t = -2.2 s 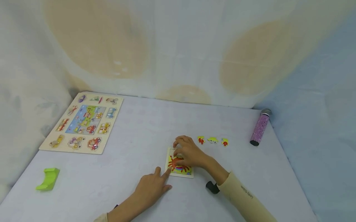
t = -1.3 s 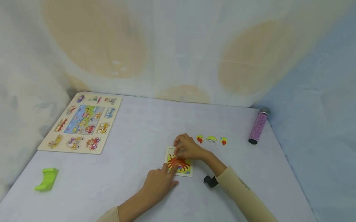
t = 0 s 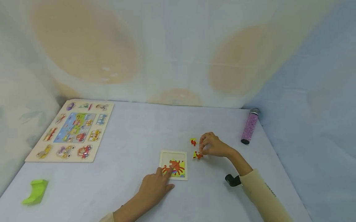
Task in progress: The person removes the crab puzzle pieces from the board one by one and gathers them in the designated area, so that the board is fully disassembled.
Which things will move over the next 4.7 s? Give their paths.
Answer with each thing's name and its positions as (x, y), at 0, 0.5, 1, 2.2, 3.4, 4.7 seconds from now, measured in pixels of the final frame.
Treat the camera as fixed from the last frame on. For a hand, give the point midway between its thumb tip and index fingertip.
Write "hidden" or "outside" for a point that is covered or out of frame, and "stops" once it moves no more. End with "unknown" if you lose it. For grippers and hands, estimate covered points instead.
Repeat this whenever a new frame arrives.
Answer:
orange crab body puzzle piece: (174, 165) (174, 165) (174, 165) (175, 163) (174, 163) (191, 155)
left hand: (174, 177) (174, 177) (171, 173) (169, 161) (169, 162) (182, 176)
right hand: (201, 154) (200, 151) (179, 159) (174, 163) (173, 161) (192, 150)

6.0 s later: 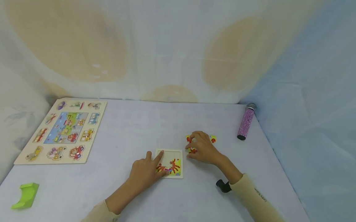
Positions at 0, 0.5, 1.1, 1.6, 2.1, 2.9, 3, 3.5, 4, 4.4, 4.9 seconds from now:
yellow puzzle piece with red crab arm: (176, 163) (176, 163) (176, 163) (176, 163) (175, 163) (175, 162) (175, 162) (176, 163) (176, 163) (197, 153) (215, 148)
right hand: (188, 153) (175, 164) (176, 162) (179, 164) (179, 163) (180, 163) (180, 163) (180, 164) (180, 164) (198, 154) (219, 150)

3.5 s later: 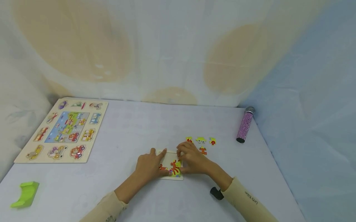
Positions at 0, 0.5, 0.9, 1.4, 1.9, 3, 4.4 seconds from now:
yellow puzzle piece with red crab arm: (176, 164) (177, 163) (197, 154) (215, 150) hidden (214, 150) (214, 150)
left hand: (169, 162) (169, 162) (169, 162) (169, 162) (167, 163) (169, 187) (168, 186)
right hand: (180, 165) (181, 165) (199, 156) (219, 151) (197, 155) (161, 172) (162, 170)

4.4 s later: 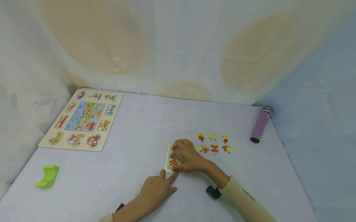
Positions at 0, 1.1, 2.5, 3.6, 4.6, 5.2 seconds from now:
left hand: (179, 181) (169, 161) (175, 170) (181, 184) (187, 182) (187, 182)
right hand: (173, 165) (177, 165) (183, 163) (177, 165) (177, 164) (178, 162)

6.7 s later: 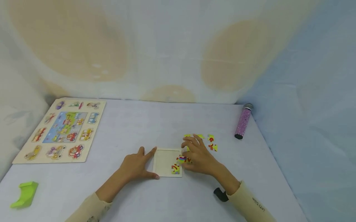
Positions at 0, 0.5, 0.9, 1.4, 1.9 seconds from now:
rainbow striped crab belly puzzle piece: (181, 160) (205, 159) stops
right hand: (184, 161) (206, 161) (188, 164) (177, 170) (180, 167)

